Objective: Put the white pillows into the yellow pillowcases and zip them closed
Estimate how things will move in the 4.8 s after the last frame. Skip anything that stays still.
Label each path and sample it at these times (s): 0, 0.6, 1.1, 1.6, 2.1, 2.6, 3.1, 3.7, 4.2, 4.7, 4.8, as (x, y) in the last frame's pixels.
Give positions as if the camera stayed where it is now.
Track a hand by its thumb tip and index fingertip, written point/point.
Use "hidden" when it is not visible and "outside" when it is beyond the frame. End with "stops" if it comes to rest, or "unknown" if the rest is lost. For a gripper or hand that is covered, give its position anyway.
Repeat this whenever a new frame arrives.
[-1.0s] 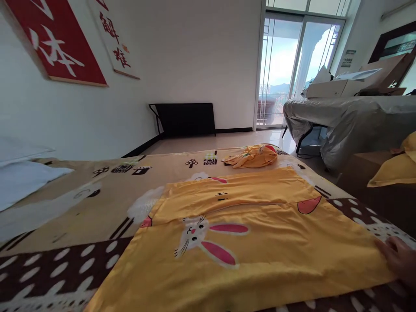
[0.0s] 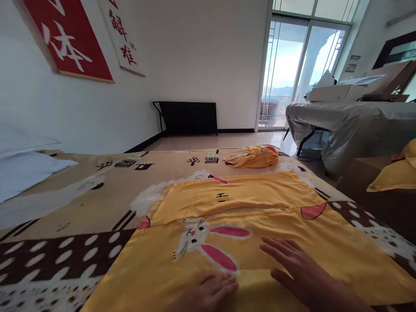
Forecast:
yellow rabbit-print pillowcase: (237, 238) (234, 224) (237, 225) (237, 226) (237, 222) (235, 217) (230, 216) (235, 225) stops
right hand: (271, 265)/(260, 244) (256, 203)/(253, 206) unknown

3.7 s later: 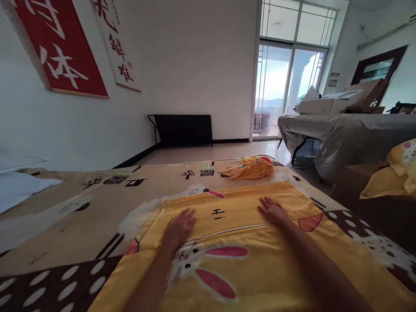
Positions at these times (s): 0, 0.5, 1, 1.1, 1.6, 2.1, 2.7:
left hand: (193, 222)/(195, 213) (194, 234)/(199, 234) (217, 240)/(217, 241) (216, 241)/(216, 242) (215, 240)/(217, 243) (212, 240)/(214, 235) (206, 232)/(207, 229)
right hand: (260, 209)/(261, 201) (268, 218)/(265, 220) (261, 230)/(258, 233) (261, 231)/(259, 233) (265, 233)/(262, 235) (268, 227)/(267, 229) (267, 221)/(268, 223)

